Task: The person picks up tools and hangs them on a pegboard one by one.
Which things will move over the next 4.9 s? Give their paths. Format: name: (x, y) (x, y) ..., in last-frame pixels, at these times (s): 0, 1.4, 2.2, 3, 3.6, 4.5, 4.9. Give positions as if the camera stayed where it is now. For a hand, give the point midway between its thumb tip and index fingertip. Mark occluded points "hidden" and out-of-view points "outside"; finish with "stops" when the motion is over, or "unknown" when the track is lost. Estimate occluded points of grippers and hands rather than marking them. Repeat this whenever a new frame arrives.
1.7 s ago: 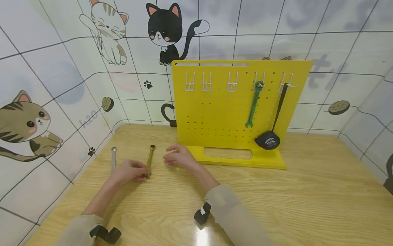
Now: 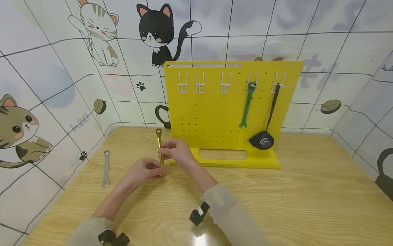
gold combination wrench: (161, 151) (207, 124) (225, 112) (224, 109) (223, 107) stops
left hand: (166, 171) (210, 145) (229, 134) (226, 129) (224, 125) (224, 129) (224, 132)
right hand: (161, 149) (209, 120) (228, 109) (226, 105) (225, 104) (228, 107) (229, 108)

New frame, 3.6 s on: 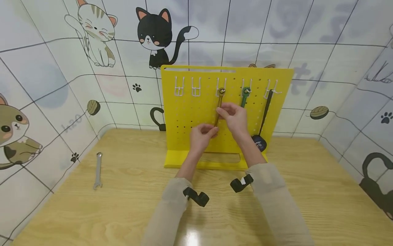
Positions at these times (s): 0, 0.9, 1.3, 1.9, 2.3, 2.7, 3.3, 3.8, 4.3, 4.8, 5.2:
left hand: (220, 128) (219, 131) (219, 135) (212, 141) (203, 144) (193, 147) (174, 151) (151, 154) (129, 157) (109, 159) (102, 169)
right hand: (220, 107) (224, 110) (225, 111) (226, 118) (222, 125) (217, 130) (203, 136) (193, 138) (181, 144) (173, 147) (169, 148)

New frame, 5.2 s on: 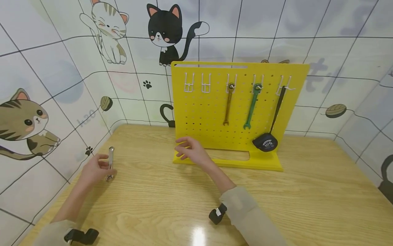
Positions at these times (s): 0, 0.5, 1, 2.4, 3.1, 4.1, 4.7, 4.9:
silver combination wrench: (111, 164) (120, 163) (125, 161) (152, 160) (156, 149) (177, 130) (192, 120) (195, 117)
left hand: (114, 164) (116, 172) (124, 171) (154, 170) (159, 163) (181, 147) (193, 139) (196, 135)
right hand: (178, 145) (168, 146) (157, 153) (153, 156) (157, 144) (179, 125) (193, 116) (197, 112)

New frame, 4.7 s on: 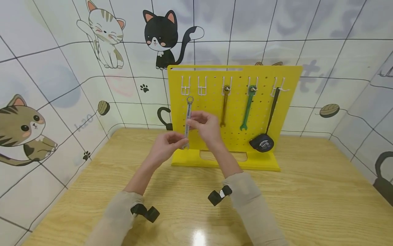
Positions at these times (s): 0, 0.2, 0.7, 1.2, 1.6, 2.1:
silver combination wrench: (188, 122) (191, 118) (198, 111) (199, 111) (200, 110) (201, 108)
left hand: (190, 141) (194, 137) (200, 132) (201, 130) (202, 127) (204, 125)
right hand: (190, 118) (194, 114) (200, 108) (201, 108) stops

